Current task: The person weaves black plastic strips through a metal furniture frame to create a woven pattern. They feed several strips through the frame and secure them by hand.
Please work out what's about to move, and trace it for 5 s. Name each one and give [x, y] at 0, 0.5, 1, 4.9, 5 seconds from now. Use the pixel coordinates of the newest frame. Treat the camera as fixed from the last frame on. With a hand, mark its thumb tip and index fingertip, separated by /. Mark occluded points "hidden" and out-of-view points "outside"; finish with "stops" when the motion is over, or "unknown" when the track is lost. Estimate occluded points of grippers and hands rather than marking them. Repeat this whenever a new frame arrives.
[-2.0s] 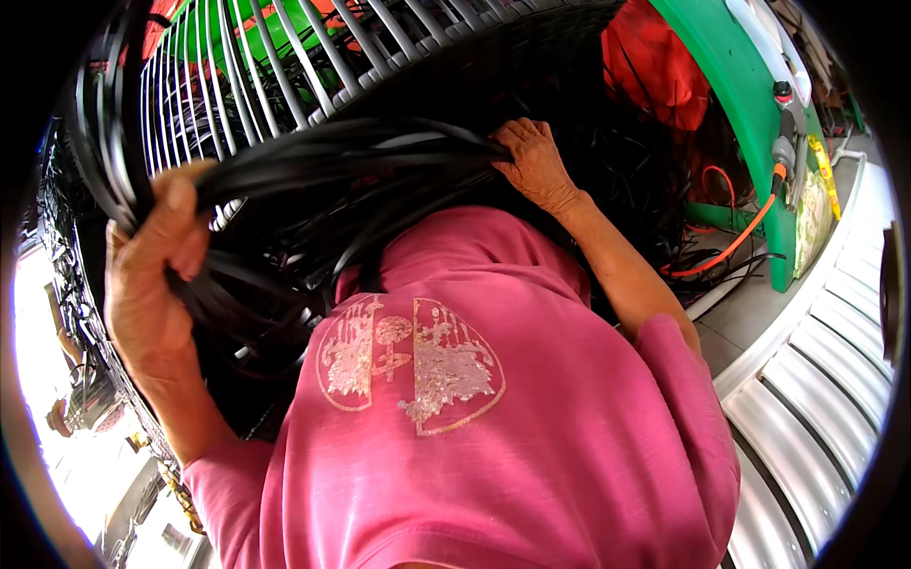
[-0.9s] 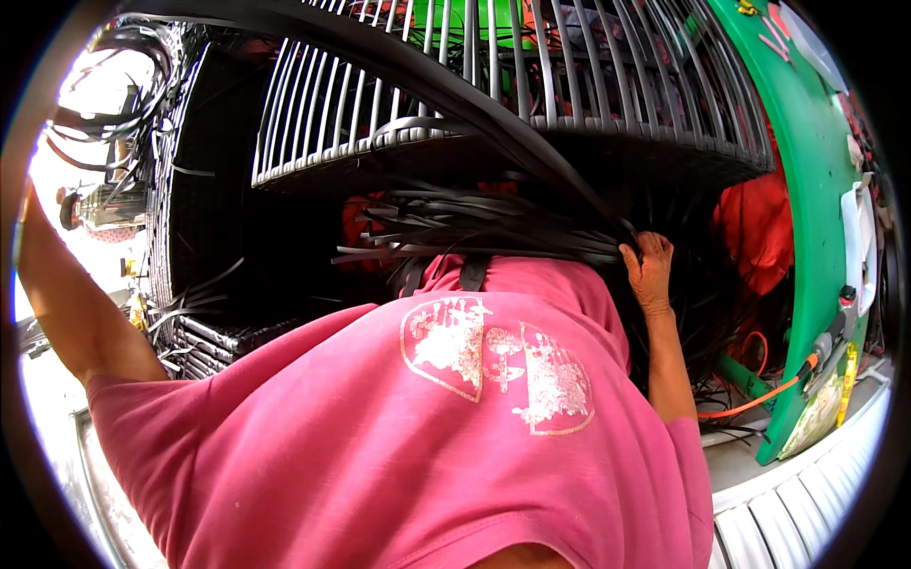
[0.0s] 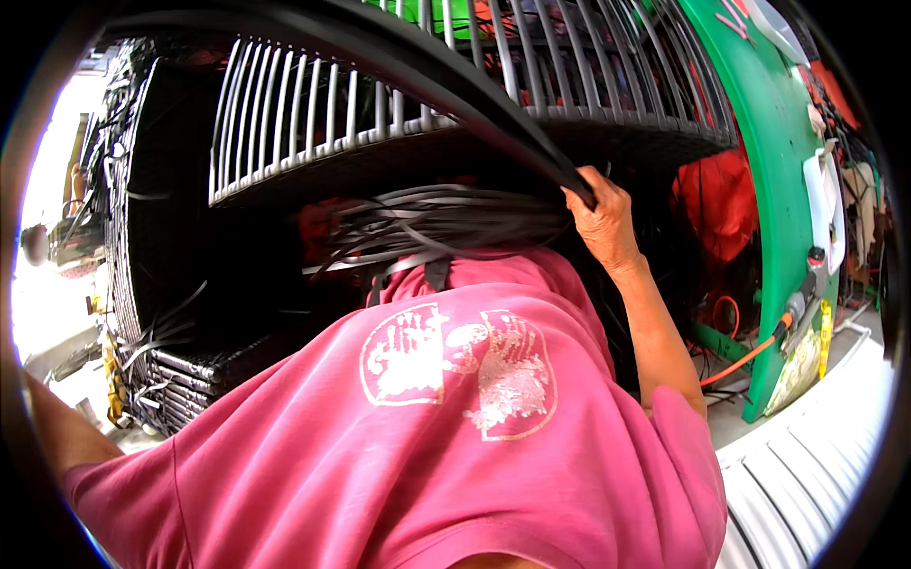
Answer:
bundle of long black plastic strips: [384, 50] [368, 105] [569, 145] hidden hidden
bundle of black plastic strips: [448, 225] [448, 225] [491, 216] [747, 270] [722, 254]
left hand: [107, 183]/[113, 187] [95, 179]/[104, 181] [535, 168]/[522, 156] unknown
right hand: [567, 192]/[571, 177] [590, 223]/[597, 209] [561, 226]/[566, 214] [719, 300]/[728, 309] [695, 295]/[705, 306]

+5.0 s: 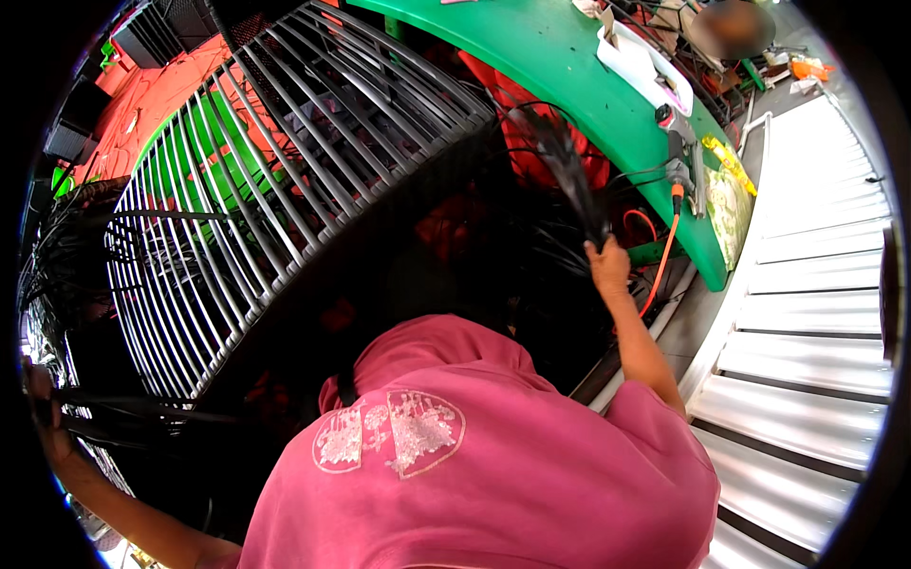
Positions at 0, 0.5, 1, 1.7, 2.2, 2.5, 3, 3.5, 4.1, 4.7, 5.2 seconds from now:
bundle of long black plastic strips: hidden [56, 397] [59, 357] [474, 248] [737, 292] [234, 165] [277, 205] [575, 202] [432, 218] [389, 227] [396, 221]
bundle of black plastic strips: [581, 192] [539, 253] hidden hidden hidden hidden hidden hidden hidden hidden hidden
right hand: [587, 243]/[603, 242] [524, 339]/[523, 312] unknown

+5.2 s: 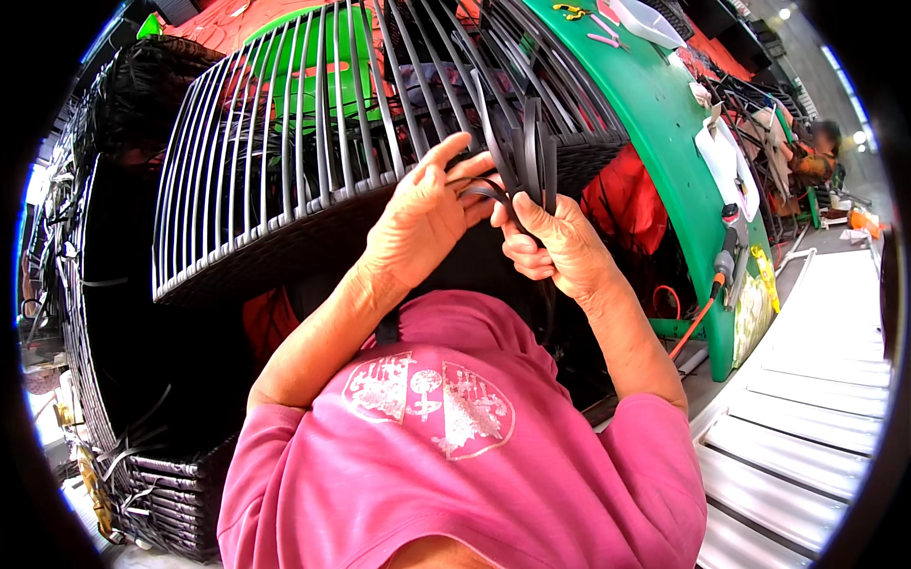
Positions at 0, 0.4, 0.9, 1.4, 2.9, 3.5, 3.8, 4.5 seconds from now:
bundle of long black plastic strips: [534, 185] [525, 165] [464, 185] [453, 187] [442, 182] [450, 195] [458, 184] [465, 204]
left hand: [421, 161]/[475, 133] [530, 221]/[524, 177] [482, 179]/[502, 200] [468, 176]/[490, 203] [472, 176]/[476, 188] [485, 193]/[496, 215] [467, 185]/[500, 236] [480, 180]/[505, 205]
right hand: [524, 191]/[501, 224] [527, 116]/[490, 133] [549, 104]/[538, 127] [538, 98]/[530, 93] [537, 139]/[539, 125] [493, 145]/[490, 154] [554, 109]/[541, 128] [486, 164]/[487, 177]

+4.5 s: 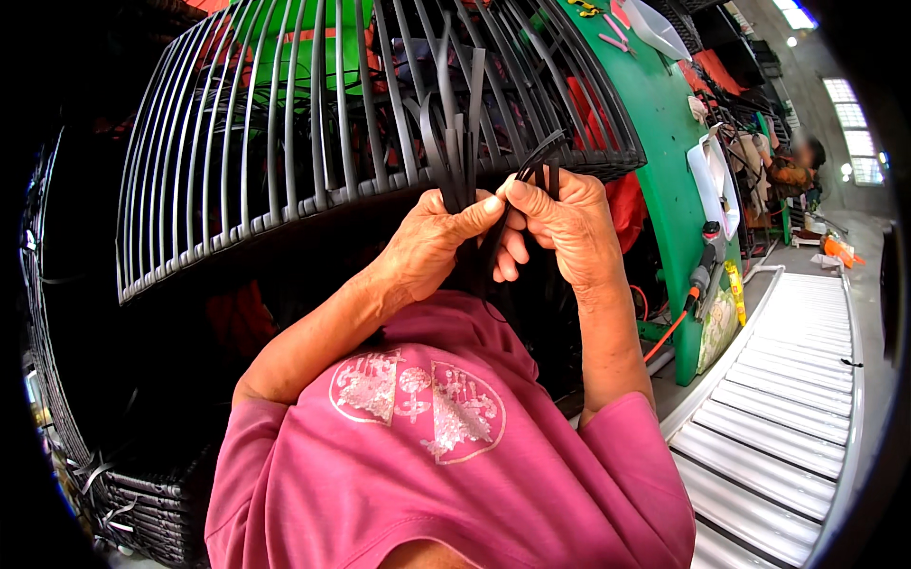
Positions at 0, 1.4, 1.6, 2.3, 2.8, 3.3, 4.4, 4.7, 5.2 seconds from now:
bundle of long black plastic strips: [481, 220] [469, 239] [464, 248] [458, 230] [484, 221] [468, 233] [466, 248] [475, 237] [480, 233]
left hand: [500, 195]/[520, 223] [495, 242]/[494, 249] [491, 239]/[487, 244] [482, 220]/[476, 225] [491, 225]/[490, 230] [492, 225]/[505, 236] [460, 198]/[475, 219] [474, 203]/[489, 216] [468, 213]/[474, 223]
right hand: [515, 183]/[509, 195] [502, 188]/[496, 180] [520, 204]/[516, 183] [458, 289]/[463, 247] [502, 199]/[510, 227] [530, 174]/[511, 203] [534, 171]/[515, 185] [480, 207]/[480, 213] [501, 194]/[490, 200]

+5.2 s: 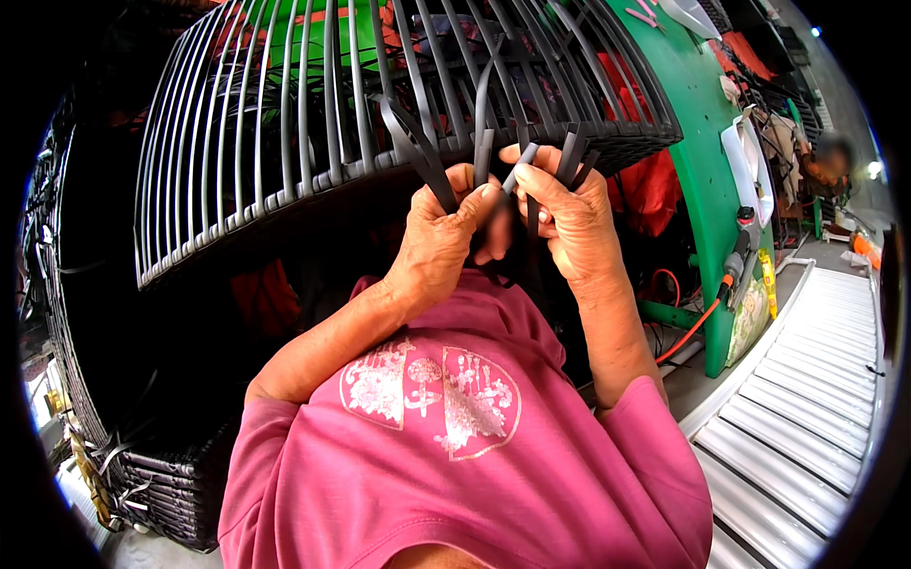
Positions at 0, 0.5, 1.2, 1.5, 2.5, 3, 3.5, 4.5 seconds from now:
bundle of long black plastic strips: [505, 206] [503, 200] [498, 204] [498, 209] [549, 222] [503, 197] [484, 188] [358, 202]
left hand: [493, 185]/[499, 196] [504, 193]/[514, 228] [482, 194]/[483, 204] [486, 198]/[492, 194] [465, 174]/[486, 180] [495, 194]/[496, 210] [494, 194]/[495, 206] [281, 224]/[351, 175]
right hand: [528, 165]/[515, 172] [513, 168]/[511, 192] [495, 178]/[491, 196] [502, 173]/[489, 173] [564, 149]/[548, 153] [513, 157]/[496, 154] [479, 188]/[478, 172] [357, 230]/[366, 231]

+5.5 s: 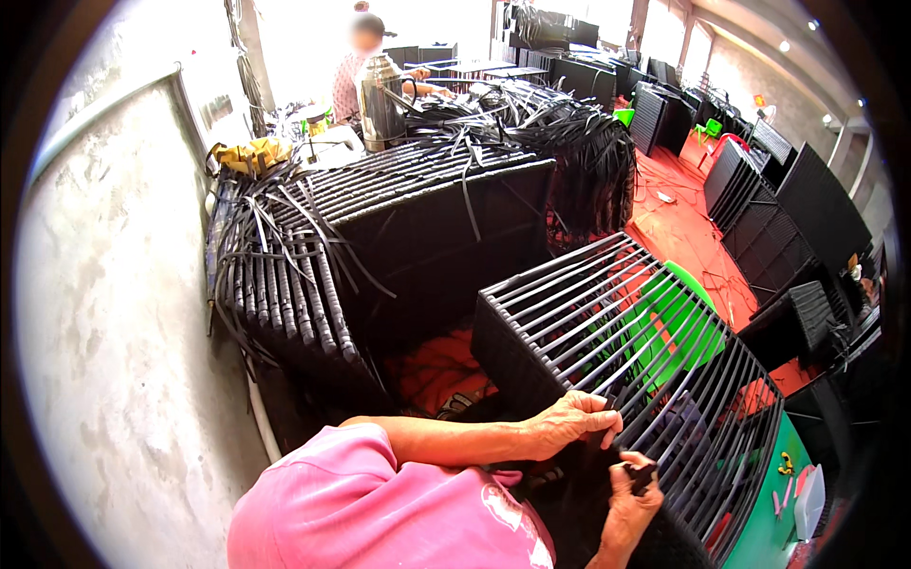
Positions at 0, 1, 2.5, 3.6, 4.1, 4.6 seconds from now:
bundle of long black plastic strips: [623, 462] [605, 428] [645, 466] [677, 455] [675, 450] [655, 442]
left hand: [618, 414]/[617, 431] [598, 421]/[594, 443] [640, 437]/[639, 451] [683, 395]/[673, 406] [680, 423]/[675, 423] [668, 426]/[670, 428]
right hand: [616, 466]/[628, 457] [606, 402]/[605, 425] [656, 431]/[653, 435] [697, 410]/[685, 412] [694, 414]/[687, 419] [675, 412]/[671, 412]

